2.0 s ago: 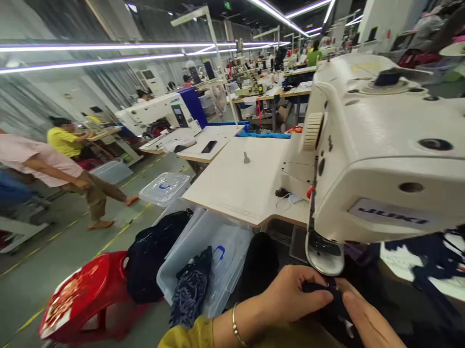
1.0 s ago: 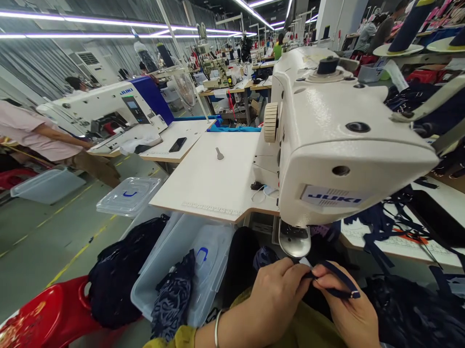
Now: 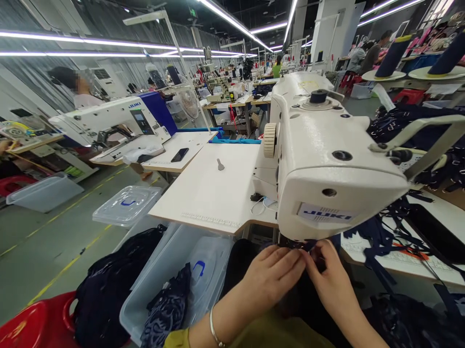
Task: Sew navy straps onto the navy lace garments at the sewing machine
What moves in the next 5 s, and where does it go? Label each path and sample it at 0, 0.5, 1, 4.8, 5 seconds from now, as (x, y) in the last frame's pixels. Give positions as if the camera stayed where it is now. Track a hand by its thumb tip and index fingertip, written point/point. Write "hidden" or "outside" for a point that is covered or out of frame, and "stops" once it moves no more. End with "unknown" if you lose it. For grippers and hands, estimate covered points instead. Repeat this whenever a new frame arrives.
navy lace bra: (294, 285) (297, 266) (291, 256) (235, 269) (235, 269)
left hand: (292, 272)/(305, 259) (294, 278)/(307, 268) (302, 271)/(302, 253) outside (311, 320)/(329, 321)
right hand: (302, 249)/(306, 250) (307, 239)/(302, 233) (304, 233)/(297, 233) outside outside

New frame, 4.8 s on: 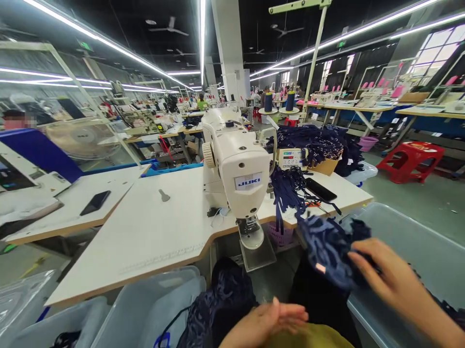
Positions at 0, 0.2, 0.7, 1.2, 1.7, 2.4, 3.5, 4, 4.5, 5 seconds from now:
navy lace bra: (331, 249) (303, 303) (281, 281) (280, 252) (259, 255) (260, 244) stops
left hand: (277, 299)/(305, 313) (276, 275)/(290, 274) unknown
right hand: (354, 260)/(350, 253) (324, 308)/(319, 308) (301, 298)/(281, 268) (292, 257)/(286, 260) (266, 243)/(263, 247) (267, 229)/(265, 225) (261, 227)/(258, 234) (261, 227)/(256, 230) (260, 227)/(258, 233) (260, 227)/(257, 234)

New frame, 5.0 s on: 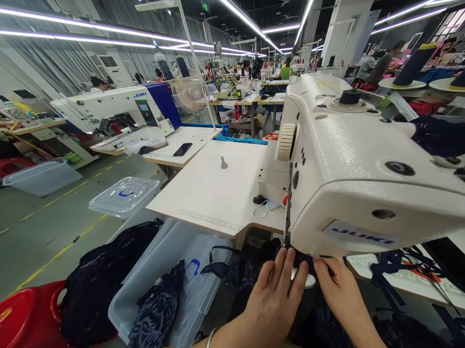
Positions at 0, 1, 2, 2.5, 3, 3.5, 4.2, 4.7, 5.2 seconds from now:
navy lace bra: (309, 278) (305, 276) (298, 300) (306, 300) (308, 296) (312, 298) (310, 295) (309, 292) (315, 293)
left hand: (295, 286)/(304, 264) (296, 285)/(298, 262) (241, 253)/(250, 253) (297, 299)/(311, 278) (286, 285)/(302, 265) (284, 282)/(302, 263) (277, 272)/(307, 262) (269, 275)/(300, 260) (304, 310)/(309, 261)
right hand: (315, 258)/(306, 261) (311, 257)/(304, 256) (346, 297)/(340, 297) (311, 259)/(310, 258) (315, 250)/(315, 253) (314, 249)/(311, 252) (376, 245)/(370, 250) (340, 244)/(342, 245) (413, 251)/(421, 253)

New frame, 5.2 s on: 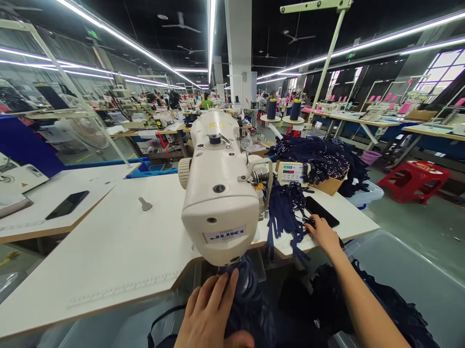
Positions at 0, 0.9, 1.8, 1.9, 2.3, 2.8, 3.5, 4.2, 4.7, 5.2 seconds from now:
navy lace bra: (248, 302) (257, 305) (251, 320) (254, 318) (253, 316) (253, 311) (257, 305) (259, 299) stops
navy strap with slider: (307, 226) (295, 257) (258, 258) (252, 265) (253, 262) (250, 264) (244, 269) hidden hidden hidden
left hand: (245, 326)/(237, 274) (248, 296)/(245, 280) (238, 308)/(247, 293) (242, 307)/(249, 293) (234, 318)/(248, 294) (241, 309)/(247, 288) (251, 310)/(249, 283) (251, 299)/(247, 275) stops
right hand: (307, 222)/(311, 222) (291, 227)/(289, 229) (259, 238)/(253, 258) (252, 247)/(250, 261) (243, 262)/(245, 261) (243, 263)/(245, 262) (246, 258)/(244, 257) (245, 254)/(238, 256) (241, 254)/(234, 253) (236, 254)/(233, 250)

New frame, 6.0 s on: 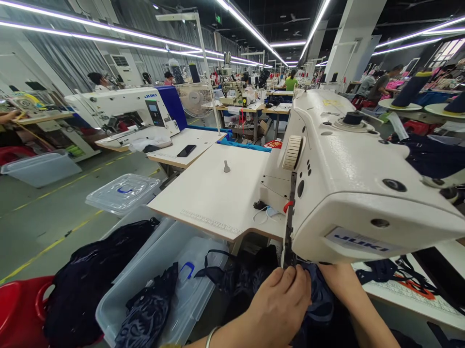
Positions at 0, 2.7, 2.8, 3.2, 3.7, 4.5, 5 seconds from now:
navy lace bra: (320, 304) (268, 286) (285, 301) (307, 329) (305, 339) (315, 347) (311, 341)
navy strap with slider: hidden outside (446, 294) (312, 302) (308, 309) (318, 311) (324, 300)

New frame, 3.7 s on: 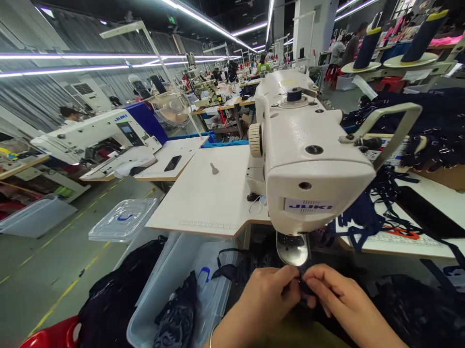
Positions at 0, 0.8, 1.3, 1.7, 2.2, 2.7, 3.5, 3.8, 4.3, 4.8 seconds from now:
navy lace bra: (304, 304) (310, 308) (306, 304) (309, 303) (309, 305) (299, 286) (303, 266) (299, 257) (300, 255) (308, 263)
navy strap with slider: (304, 278) (309, 277) (313, 266) (336, 278) (327, 268) (301, 246) (302, 243) stops
left hand: (289, 282)/(297, 287) (310, 303)/(304, 300) (306, 283)/(294, 280) (309, 288)/(310, 292) (312, 289)/(307, 289) (291, 265)/(283, 263) (293, 269)/(303, 259) (300, 264)/(299, 246) (300, 263)/(298, 242) (297, 266)/(303, 254)
right hand: (304, 281)/(300, 287) (313, 276)/(305, 266) (319, 290)/(309, 275) (319, 285)/(321, 292) (318, 280)/(316, 278) (300, 258)/(299, 255) (304, 231)/(300, 230) (300, 225)/(294, 222) (294, 220)/(293, 226) (305, 230)/(303, 235)

